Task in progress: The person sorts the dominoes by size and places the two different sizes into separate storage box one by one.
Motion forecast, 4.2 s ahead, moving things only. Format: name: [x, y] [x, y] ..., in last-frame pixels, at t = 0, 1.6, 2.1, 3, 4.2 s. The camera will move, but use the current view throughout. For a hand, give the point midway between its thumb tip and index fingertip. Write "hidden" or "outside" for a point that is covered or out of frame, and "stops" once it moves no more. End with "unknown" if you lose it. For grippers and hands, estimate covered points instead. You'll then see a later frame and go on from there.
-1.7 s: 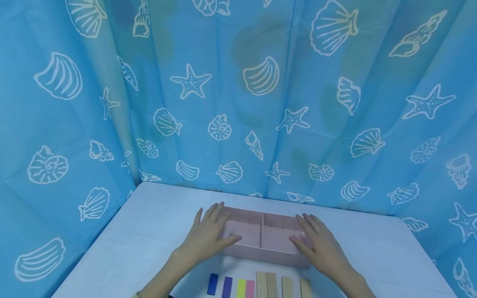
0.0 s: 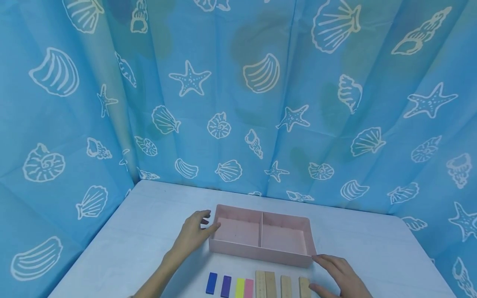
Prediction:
large wooden domino: [305, 289] [305, 289] [304, 289] [311, 278] [291, 236]

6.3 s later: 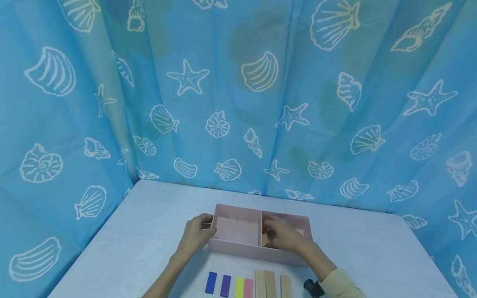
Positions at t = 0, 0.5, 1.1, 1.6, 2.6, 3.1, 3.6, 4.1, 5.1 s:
right hand: [264, 234] [263, 235] [277, 229] [287, 253] [283, 290] [280, 290] [283, 288] [286, 289] [293, 286]

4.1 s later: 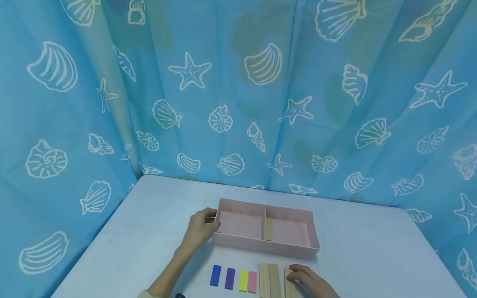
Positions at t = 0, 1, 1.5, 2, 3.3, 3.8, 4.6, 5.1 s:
large wooden domino: [290, 283] [296, 281] [305, 262] [299, 234] [277, 231] stops
right hand: [289, 282] [296, 280] [304, 263] [299, 236] [278, 231] stops

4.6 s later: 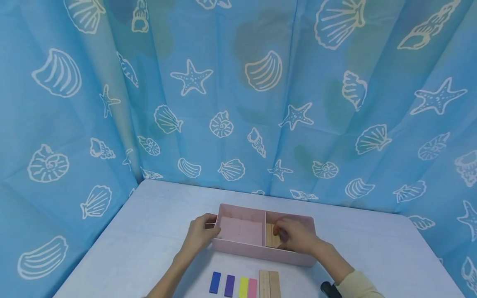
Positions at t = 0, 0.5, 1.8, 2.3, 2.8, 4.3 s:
right hand: [277, 237] [277, 237] [284, 235] [283, 265] [276, 286] [275, 289]

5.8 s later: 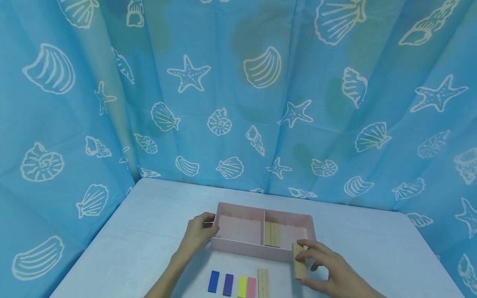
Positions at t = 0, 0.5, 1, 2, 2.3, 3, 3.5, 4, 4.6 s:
large wooden domino: [299, 261] [295, 239] [283, 231] [269, 234] stops
right hand: [298, 265] [294, 243] [283, 234] [267, 231] [267, 231] [266, 232] [265, 232] [266, 232] [268, 229]

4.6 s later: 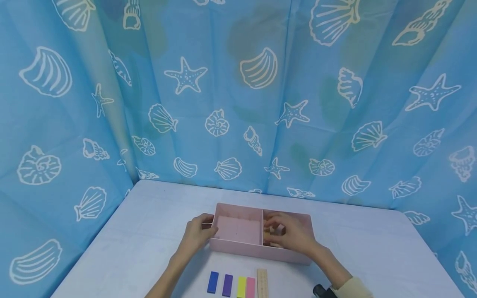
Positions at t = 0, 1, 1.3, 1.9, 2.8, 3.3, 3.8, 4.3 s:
large wooden domino: [262, 284] [262, 284] [262, 284] [262, 284] [262, 284] [263, 283] [264, 283] [274, 278]
right hand: [266, 229] [271, 264] [270, 277] [265, 291] [261, 289] [261, 290] [265, 289] [275, 285]

